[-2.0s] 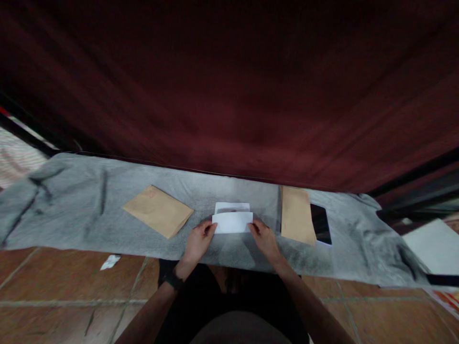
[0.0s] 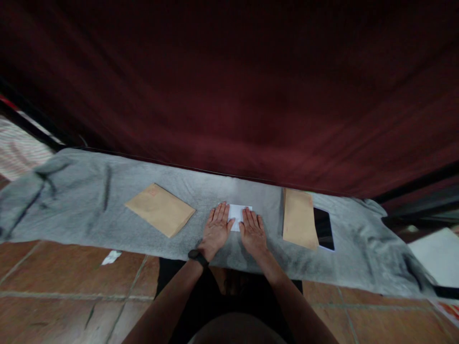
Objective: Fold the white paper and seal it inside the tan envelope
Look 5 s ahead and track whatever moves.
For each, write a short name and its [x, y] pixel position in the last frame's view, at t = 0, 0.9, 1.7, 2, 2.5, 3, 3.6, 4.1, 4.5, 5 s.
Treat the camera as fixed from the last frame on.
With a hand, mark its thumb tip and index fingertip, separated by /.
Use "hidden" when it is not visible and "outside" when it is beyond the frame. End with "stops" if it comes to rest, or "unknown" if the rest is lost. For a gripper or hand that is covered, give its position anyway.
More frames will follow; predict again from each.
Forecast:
folded white paper: [235, 218] [233, 218] [234, 217] [233, 217] [232, 217] [236, 207] [240, 224] [237, 220] stops
left hand: [232, 221]/[228, 207] [224, 222]/[220, 208] [231, 235]/[230, 219] [222, 227]/[220, 216] [220, 221]/[220, 213] [219, 211]/[218, 207] [234, 228]/[231, 220] [227, 228]/[230, 217] [236, 232]/[245, 217] [239, 231]/[244, 219]
right hand: [242, 225]/[243, 212] [237, 225]/[243, 211] [243, 225]/[248, 211] [243, 225]/[248, 211] [243, 225]/[248, 211] [244, 223]/[237, 215] [251, 218]/[250, 214] [238, 230]/[237, 217] [242, 234]/[240, 220] [241, 255]/[239, 239]

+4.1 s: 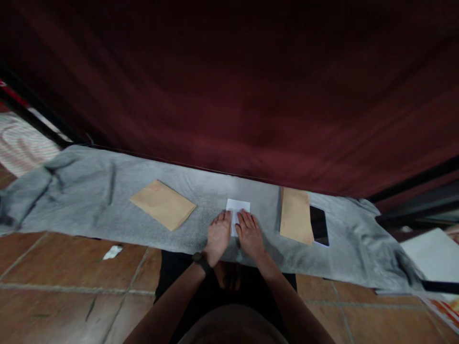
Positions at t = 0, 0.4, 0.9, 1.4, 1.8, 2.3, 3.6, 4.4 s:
left hand: [227, 223]/[230, 213] [235, 227]/[245, 214] [238, 226]/[244, 215] [242, 218]/[243, 205] [242, 217]/[238, 203] [241, 230]/[246, 219] [242, 252]/[248, 237] [243, 252]/[249, 238]
right hand: [238, 226]/[237, 214] [241, 230]/[239, 216] [240, 249]/[238, 234] [239, 248]/[239, 232] [242, 250]/[244, 235] [246, 249]/[244, 234] [241, 218]/[237, 211] [234, 219]/[227, 212]

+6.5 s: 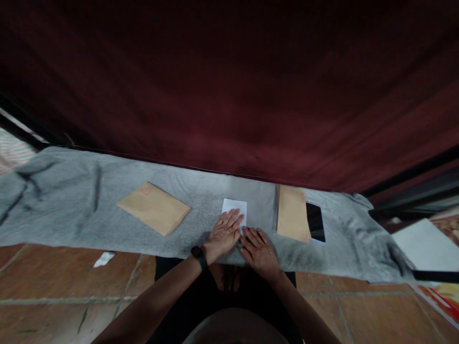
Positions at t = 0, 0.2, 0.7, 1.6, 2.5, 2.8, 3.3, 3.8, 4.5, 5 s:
folded white paper: [234, 217] [234, 217] [235, 219] [235, 219] [232, 228] [229, 233] [224, 223] [224, 225] [232, 216] [230, 233]
left hand: [237, 230]/[243, 217] [239, 223]/[245, 211] [235, 215]/[233, 201] [233, 217]/[232, 203] [230, 208]/[230, 199] [223, 207]/[222, 213] [208, 205]/[208, 211] [209, 211]/[207, 215] [220, 222]/[215, 225] [221, 227]/[220, 228]
right hand: [242, 250]/[238, 238] [242, 251]/[236, 239] [242, 250]/[236, 239] [244, 238]/[238, 232] [245, 223]/[241, 223] [243, 224]/[243, 229] [243, 231]/[243, 235] [242, 231]/[241, 231] [242, 232]/[239, 238] [253, 223]/[249, 221]

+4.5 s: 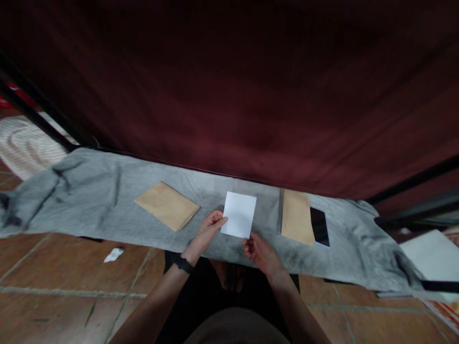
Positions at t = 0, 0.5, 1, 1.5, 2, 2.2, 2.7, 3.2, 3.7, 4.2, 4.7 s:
folded white paper: [239, 215] [237, 230] [237, 228] [237, 228] [233, 230] [230, 230] [229, 229] [230, 229] [235, 229] stops
tan envelope: [167, 206] [167, 206] [167, 206] [167, 206] [167, 206] [167, 206] [167, 206] [167, 204] [167, 205] [193, 213] [199, 222]
left hand: [228, 219]/[223, 223] [228, 224]/[227, 226] [236, 218]/[238, 210] [240, 235]/[238, 218] [227, 236]/[221, 217] [224, 237]/[219, 218] [189, 232]/[180, 213] [182, 224]/[180, 218] [181, 224]/[181, 220] [207, 232]/[209, 228] [217, 242]/[222, 235]
right hand: [248, 231]/[245, 237] [259, 222]/[254, 221] [247, 232]/[249, 234] [246, 235]/[249, 236] [247, 237]/[250, 238] [248, 237]/[251, 238] [247, 235]/[249, 238] [247, 236]/[248, 238] [254, 237]/[254, 232] [220, 228]/[220, 221] [222, 228]/[226, 229]

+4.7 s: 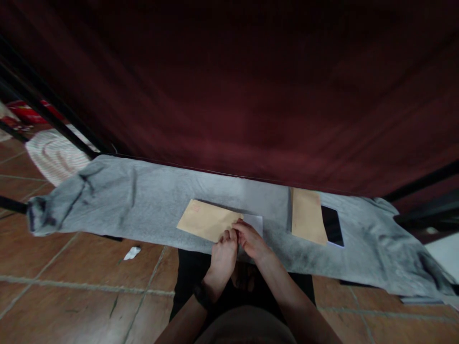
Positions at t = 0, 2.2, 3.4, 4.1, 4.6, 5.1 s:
tan envelope: [210, 221] [251, 275] [236, 261] [193, 237] [193, 236] [198, 233]
left hand: [227, 241]/[232, 234] [241, 280]/[261, 262] [225, 273]/[241, 245] [187, 252]/[191, 223] [188, 251]/[194, 221] [193, 249]/[198, 218]
right hand: [232, 227]/[236, 227] [229, 259]/[222, 249] [255, 259]/[251, 259] [255, 229]/[260, 227] [263, 223]/[268, 226] unknown

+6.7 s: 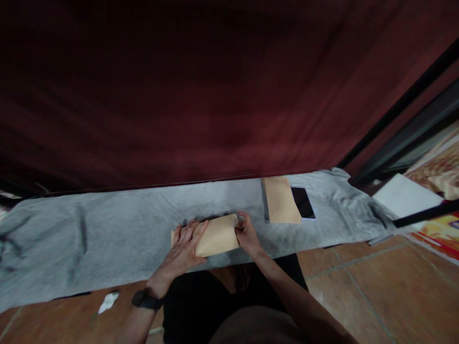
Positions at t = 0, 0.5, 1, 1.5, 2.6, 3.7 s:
tan envelope: [207, 237] [217, 216] [219, 218] [222, 214] stops
left hand: [204, 255]/[206, 223] [214, 236]/[205, 229] [230, 240]/[224, 232] [224, 237]/[220, 226] [233, 207]/[233, 196] [222, 242]/[226, 239]
right hand: [235, 230]/[236, 216] [238, 229]/[238, 223] [238, 230]/[239, 226] [242, 230]/[242, 226] [238, 242]/[231, 235] [235, 241]/[229, 235]

